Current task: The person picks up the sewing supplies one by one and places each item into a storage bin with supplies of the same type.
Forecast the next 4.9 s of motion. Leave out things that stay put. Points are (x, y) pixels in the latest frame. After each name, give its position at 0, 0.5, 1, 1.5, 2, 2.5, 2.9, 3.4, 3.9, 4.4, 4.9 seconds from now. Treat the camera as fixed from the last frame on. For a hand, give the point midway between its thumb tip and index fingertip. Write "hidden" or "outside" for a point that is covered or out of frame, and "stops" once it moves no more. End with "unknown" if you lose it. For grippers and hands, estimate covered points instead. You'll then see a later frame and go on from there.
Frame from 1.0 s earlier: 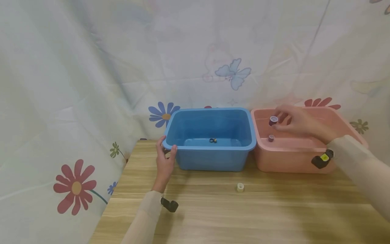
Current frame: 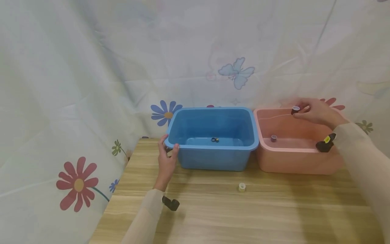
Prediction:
dark red thread spool: (295, 110) (316, 143) stops
right hand: (286, 114) (286, 110) (282, 110) (277, 116) (272, 124) (263, 142) (255, 155) (242, 173) (236, 183) (236, 186) (237, 188)

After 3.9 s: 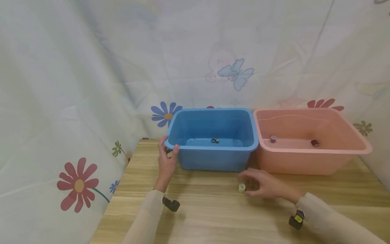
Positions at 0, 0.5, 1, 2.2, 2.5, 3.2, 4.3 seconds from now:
pale yellow thread spool: (242, 188) (242, 188) (243, 189) (244, 180) (245, 169) (254, 141) (279, 111)
right hand: (236, 183) (236, 187) (237, 188) (238, 179) (238, 171) (249, 142) (271, 114)

